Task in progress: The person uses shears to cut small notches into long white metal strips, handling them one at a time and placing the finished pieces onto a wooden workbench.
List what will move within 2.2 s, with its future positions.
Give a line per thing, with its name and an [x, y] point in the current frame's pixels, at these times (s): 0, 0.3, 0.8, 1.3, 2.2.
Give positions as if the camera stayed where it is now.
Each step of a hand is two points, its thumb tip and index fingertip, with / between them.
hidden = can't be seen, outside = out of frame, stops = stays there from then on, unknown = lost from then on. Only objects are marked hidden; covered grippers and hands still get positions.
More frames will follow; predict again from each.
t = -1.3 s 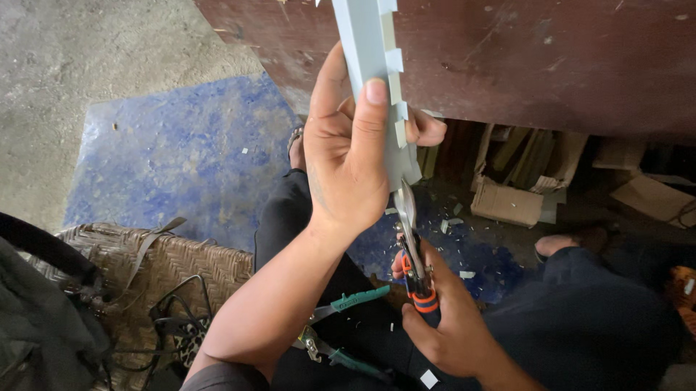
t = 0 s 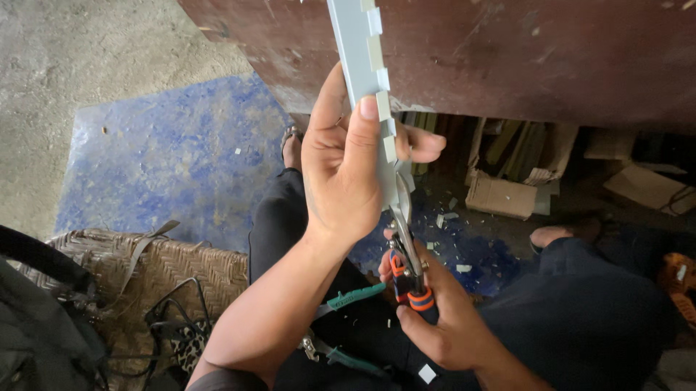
notched white metal strip: [368, 87] [372, 87] [363, 72] [344, 71] [357, 84]
orange and black handled shears: [409, 258] [410, 254] [422, 246] [405, 261] [406, 261]
left hand: [364, 106]/[367, 51] [371, 103]/[371, 50] [361, 98]/[346, 47] [343, 85]/[315, 7] [369, 97]/[335, 25]
right hand: [404, 312]/[389, 239] [402, 304]/[387, 240] [403, 295]/[400, 232] [399, 320]/[387, 243] [402, 319]/[386, 264]

